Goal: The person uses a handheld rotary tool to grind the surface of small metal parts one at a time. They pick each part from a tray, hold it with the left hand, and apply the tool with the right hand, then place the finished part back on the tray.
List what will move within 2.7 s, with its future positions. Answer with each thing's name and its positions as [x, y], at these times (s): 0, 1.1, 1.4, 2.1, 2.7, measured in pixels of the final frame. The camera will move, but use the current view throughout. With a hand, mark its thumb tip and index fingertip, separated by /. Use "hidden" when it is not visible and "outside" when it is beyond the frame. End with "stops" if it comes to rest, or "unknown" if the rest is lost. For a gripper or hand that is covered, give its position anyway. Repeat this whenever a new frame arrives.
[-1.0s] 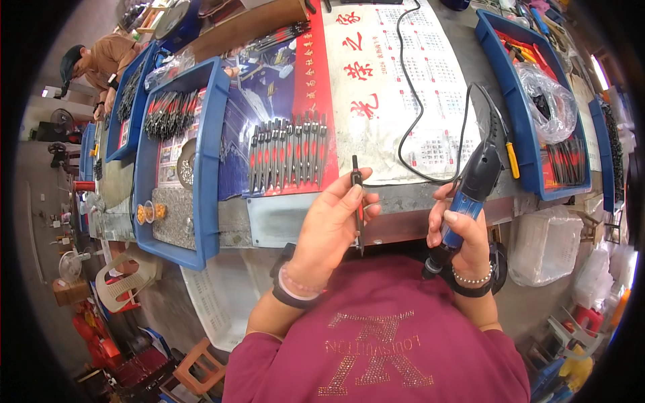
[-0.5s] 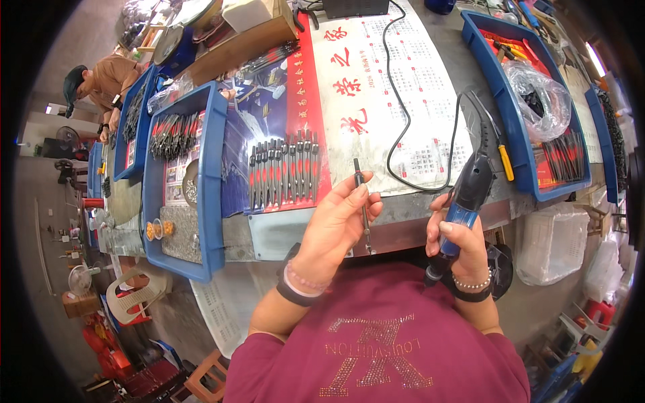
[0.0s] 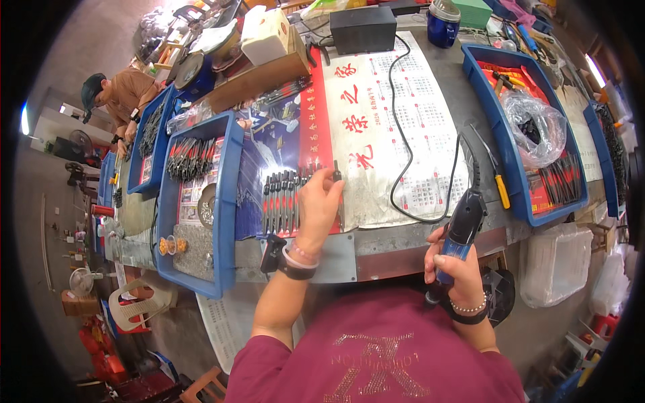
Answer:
blue and black corded rotary tool: [460, 237] [450, 232] [435, 224] [439, 246] [443, 264]
slim black and red metal part: hidden hidden [293, 96] [371, 254] [378, 300]
left hand: [341, 182]/[333, 171] [299, 95]/[296, 86] [293, 101]/[289, 94] [378, 250]/[381, 236] [377, 284]/[394, 295]
right hand: [438, 259]/[433, 237] [427, 255]/[424, 236] [414, 250]/[412, 232] [413, 279]/[414, 255] [412, 288]/[417, 263]

